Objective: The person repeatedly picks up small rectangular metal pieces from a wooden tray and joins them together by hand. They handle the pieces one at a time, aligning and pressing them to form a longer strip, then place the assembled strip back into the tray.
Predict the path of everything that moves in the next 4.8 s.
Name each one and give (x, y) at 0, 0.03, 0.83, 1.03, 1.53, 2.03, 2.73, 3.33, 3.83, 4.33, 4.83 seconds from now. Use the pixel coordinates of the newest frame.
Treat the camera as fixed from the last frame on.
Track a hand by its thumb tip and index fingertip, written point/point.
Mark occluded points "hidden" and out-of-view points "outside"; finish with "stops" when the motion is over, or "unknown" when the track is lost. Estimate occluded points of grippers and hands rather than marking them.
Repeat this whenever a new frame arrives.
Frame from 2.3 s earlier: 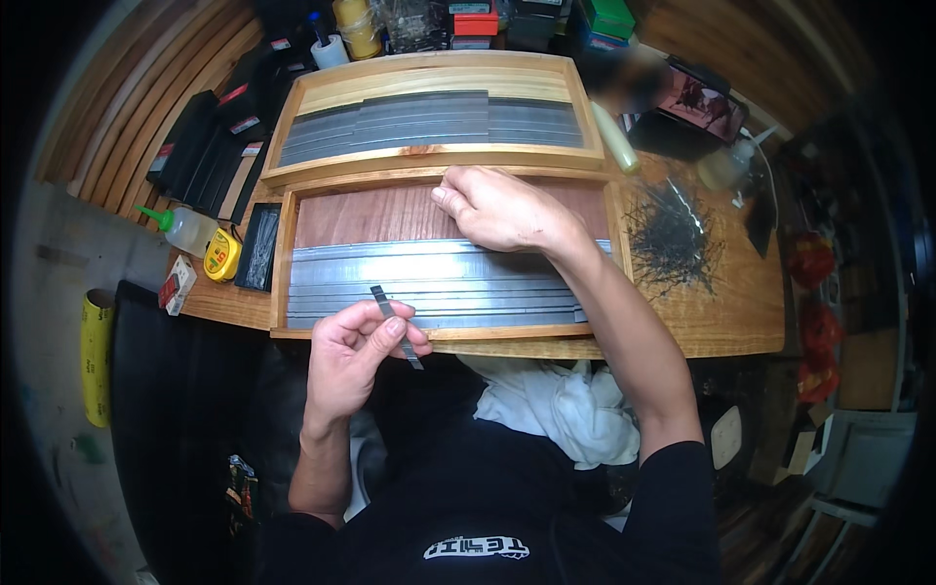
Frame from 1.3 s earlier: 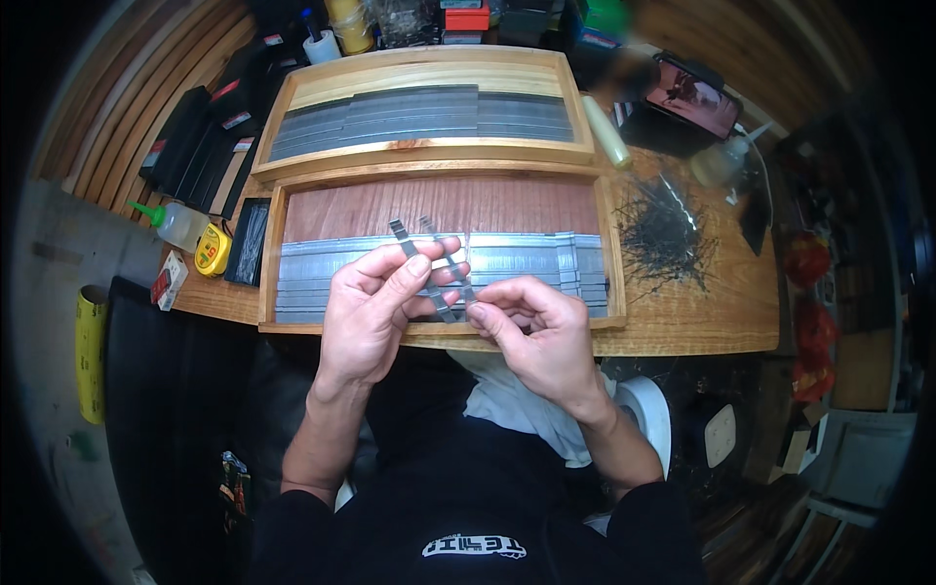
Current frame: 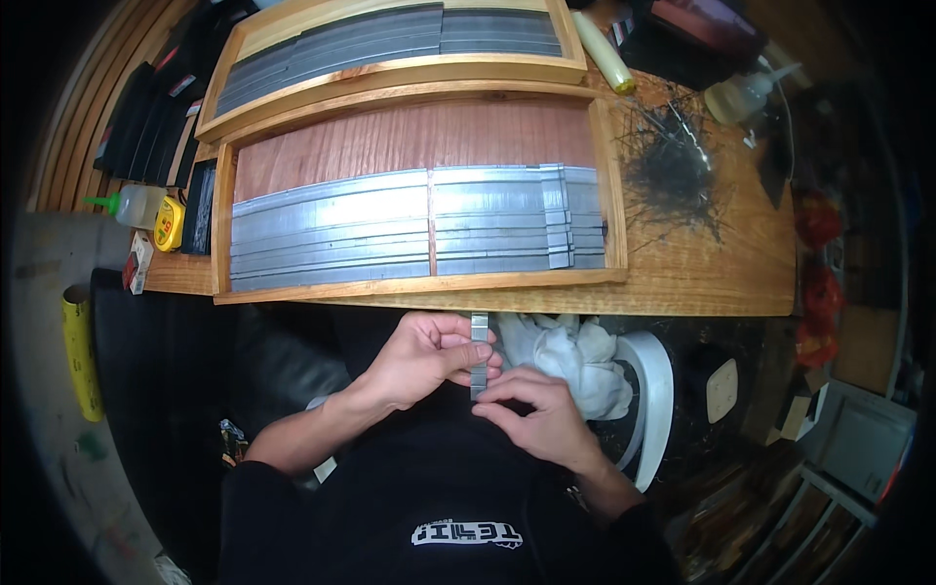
strip of small gray metal pieces: (478, 355) (477, 356) (476, 389) (472, 381) (467, 356) (460, 363) (452, 372) (494, 372) (496, 374) (464, 358) (460, 359)
left hand: (486, 349)/(494, 341) (486, 349)/(493, 341) (485, 376)/(497, 365) (480, 373)/(492, 364) (470, 354)/(477, 347) (446, 334)/(455, 321) (460, 366)/(464, 368) (503, 355)/(503, 362) (509, 364)/(510, 368) (471, 349)/(480, 349) (452, 375)/(457, 369)
right hand: (486, 399)/(486, 386) (493, 394)/(494, 381) (570, 357)/(552, 320) (536, 362)/(527, 337) (461, 330)/(457, 335) (431, 369)/(418, 343) (495, 338)/(502, 323) (500, 340)/(503, 337) (501, 334)/(505, 335) (506, 327)/(515, 312) (454, 373)/(448, 351)

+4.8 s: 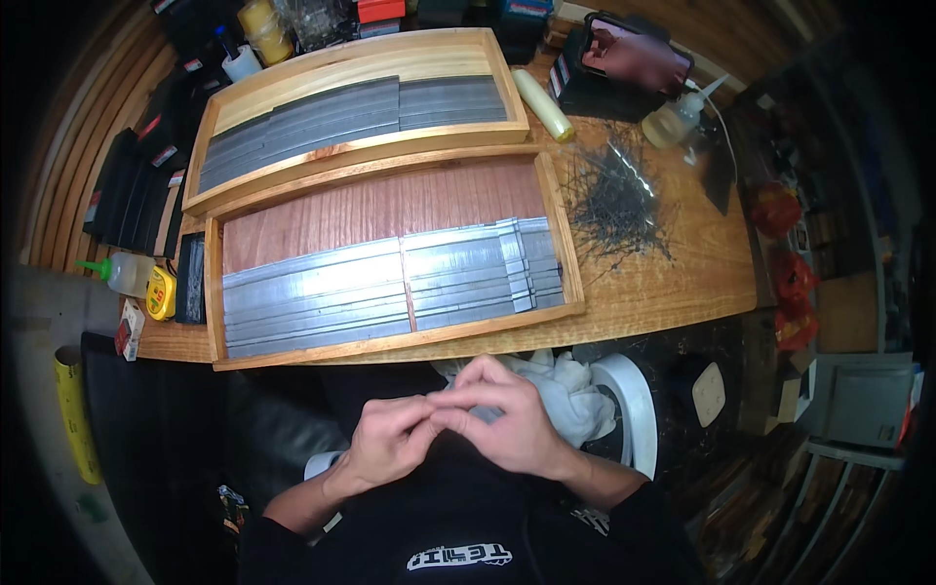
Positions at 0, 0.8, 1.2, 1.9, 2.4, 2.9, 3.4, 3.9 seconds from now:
strip of small gray metal pieces: (445, 404) (439, 406) (439, 413) (441, 415) (442, 417) (448, 429) (444, 409) (442, 407)
left hand: (440, 418)/(444, 412) (441, 396)/(452, 392) (445, 411)/(452, 405) (451, 419)/(451, 409) (451, 427)/(451, 421) (453, 427)/(462, 419) (448, 400)/(457, 397) (448, 402)/(456, 398)
right hand: (442, 415)/(434, 396) (437, 380)/(427, 384) (435, 394)/(430, 388) (442, 415)/(439, 405) (439, 412)/(434, 403) (438, 396)/(439, 402) (445, 386)/(430, 382) (438, 387)/(431, 382)

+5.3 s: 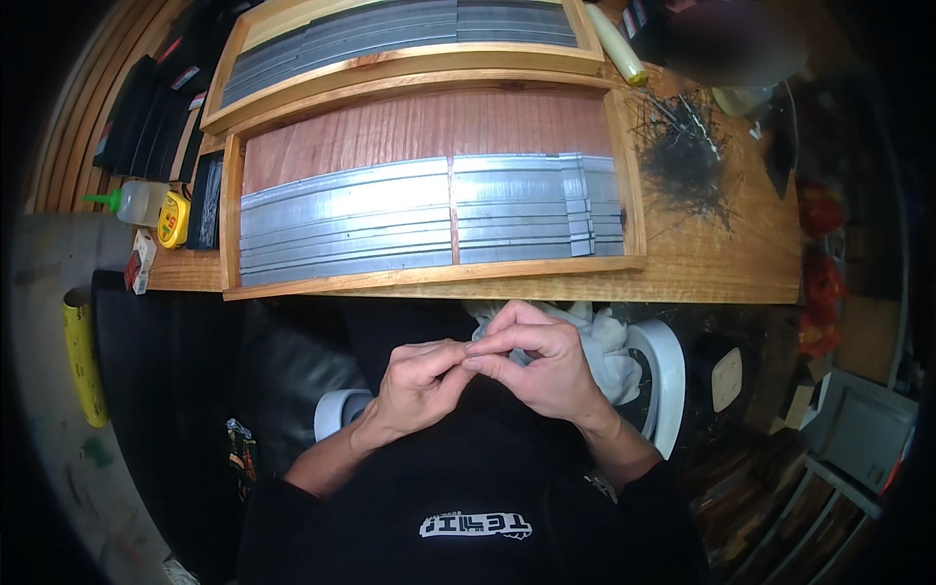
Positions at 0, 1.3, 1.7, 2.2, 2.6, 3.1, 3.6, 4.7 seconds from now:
strip of small gray metal pieces: hidden hidden hidden hidden (488, 351) (480, 325) hidden hidden
left hand: (477, 362)/(480, 352) (476, 361)/(485, 348) (477, 362)/(486, 347) (480, 361)/(486, 344) (481, 355)/(487, 337) (468, 340)/(476, 320) (470, 312)/(490, 294) (474, 311)/(488, 291)
right hand: (471, 366)/(471, 351) (477, 365)/(480, 352) (477, 364)/(483, 351) (481, 359)/(480, 350) (491, 357)/(496, 346) (706, 245)/(706, 243) (472, 335)/(475, 325) (470, 334)/(467, 312)

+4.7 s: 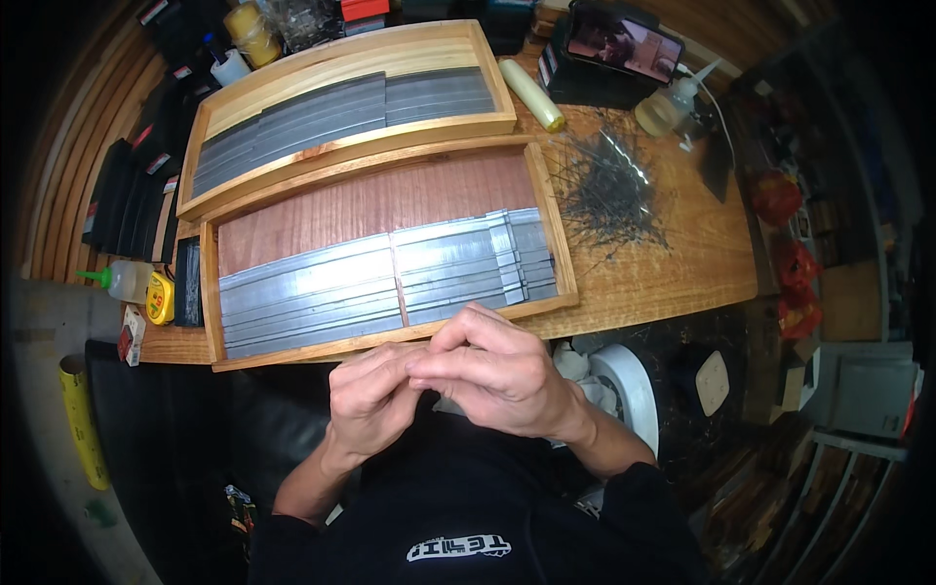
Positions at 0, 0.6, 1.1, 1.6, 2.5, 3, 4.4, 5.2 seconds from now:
left hand: (427, 366)/(435, 347) (447, 402)/(458, 399) (447, 409)/(455, 404) (443, 420)/(444, 402) (445, 424)/(453, 410) stops
right hand: (421, 386)/(412, 368) (442, 389)/(431, 386) (436, 392)/(429, 382) (438, 419)/(431, 406) stops

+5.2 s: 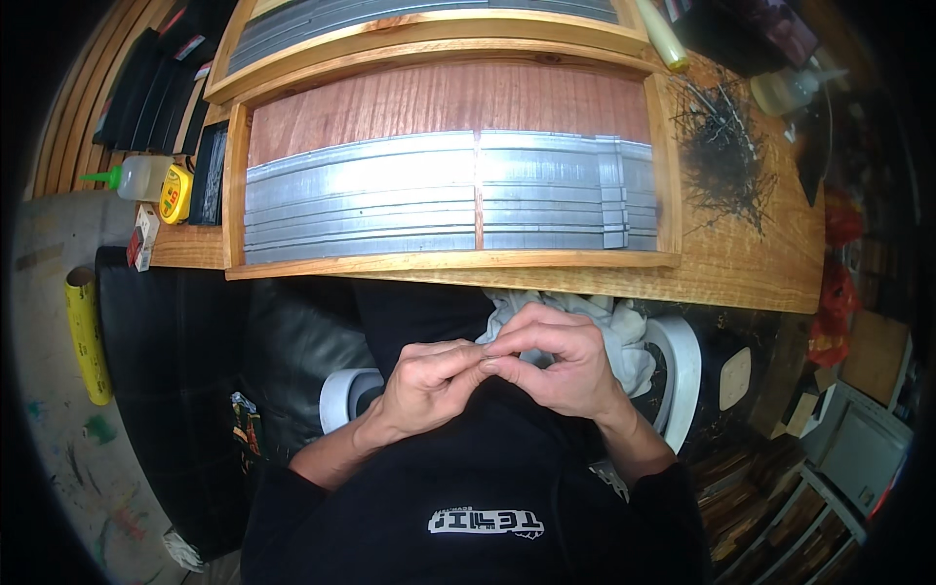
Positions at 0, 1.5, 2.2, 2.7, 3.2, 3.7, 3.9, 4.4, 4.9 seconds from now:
strip of small gray metal pieces: hidden hidden (485, 352) (527, 330) (500, 332) (473, 335) (472, 336) (492, 354) (516, 328)
left hand: (494, 368)/(500, 352) (494, 365)/(500, 345) (495, 361)/(502, 344) (513, 343)/(525, 326) (509, 308)/(528, 294) (476, 329)/(486, 316) (479, 338)/(489, 322) (383, 353)/(496, 331) (487, 302)/(514, 299)
right hand: (489, 365)/(491, 353) (488, 363)/(496, 354) (498, 354)/(503, 344) (655, 307)/(656, 306) (515, 323)/(521, 308) (498, 412)/(514, 388) (492, 388)/(511, 372) (511, 367)/(532, 360) (511, 372)/(536, 365)

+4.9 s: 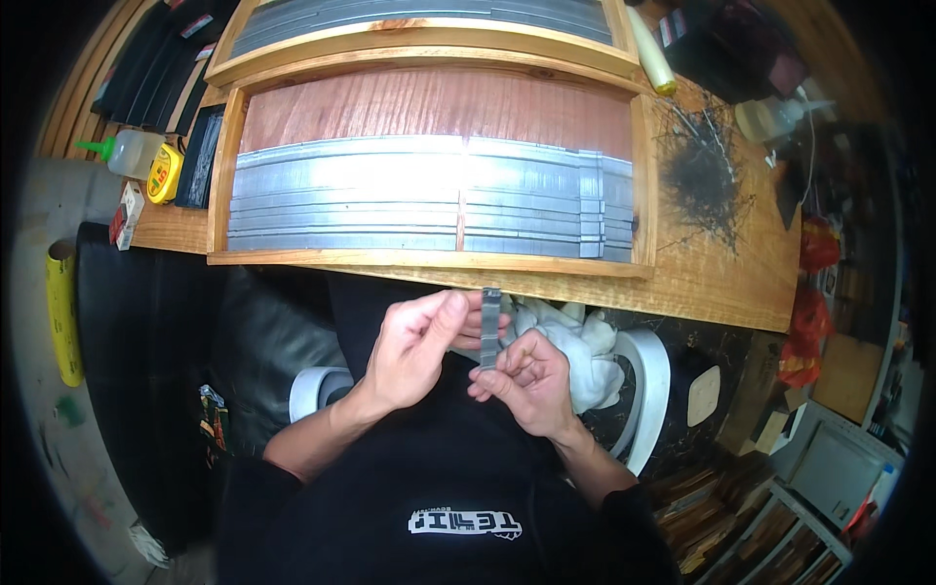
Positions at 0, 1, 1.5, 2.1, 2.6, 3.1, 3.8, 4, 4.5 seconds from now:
strip of small gray metal pieces: (490, 331) (481, 341) (476, 365) (470, 368) (474, 380) (474, 373) (466, 343) (457, 339) (454, 336)
left hand: (464, 302)/(490, 302) (493, 333)/(500, 330) (486, 360)/(494, 359) (480, 364)/(491, 332) (487, 376)/(496, 357) (485, 366)/(490, 353) (468, 339)/(472, 320) (456, 331)/(459, 310) (452, 326)/(460, 308)
right hand: (482, 375)/(507, 369) (489, 364)/(507, 353) (495, 340)/(494, 337) (508, 341)/(511, 335) (504, 343)/(512, 339) (504, 348)/(511, 338) (490, 353)/(492, 340) (485, 364)/(492, 355) (477, 384)/(479, 364)

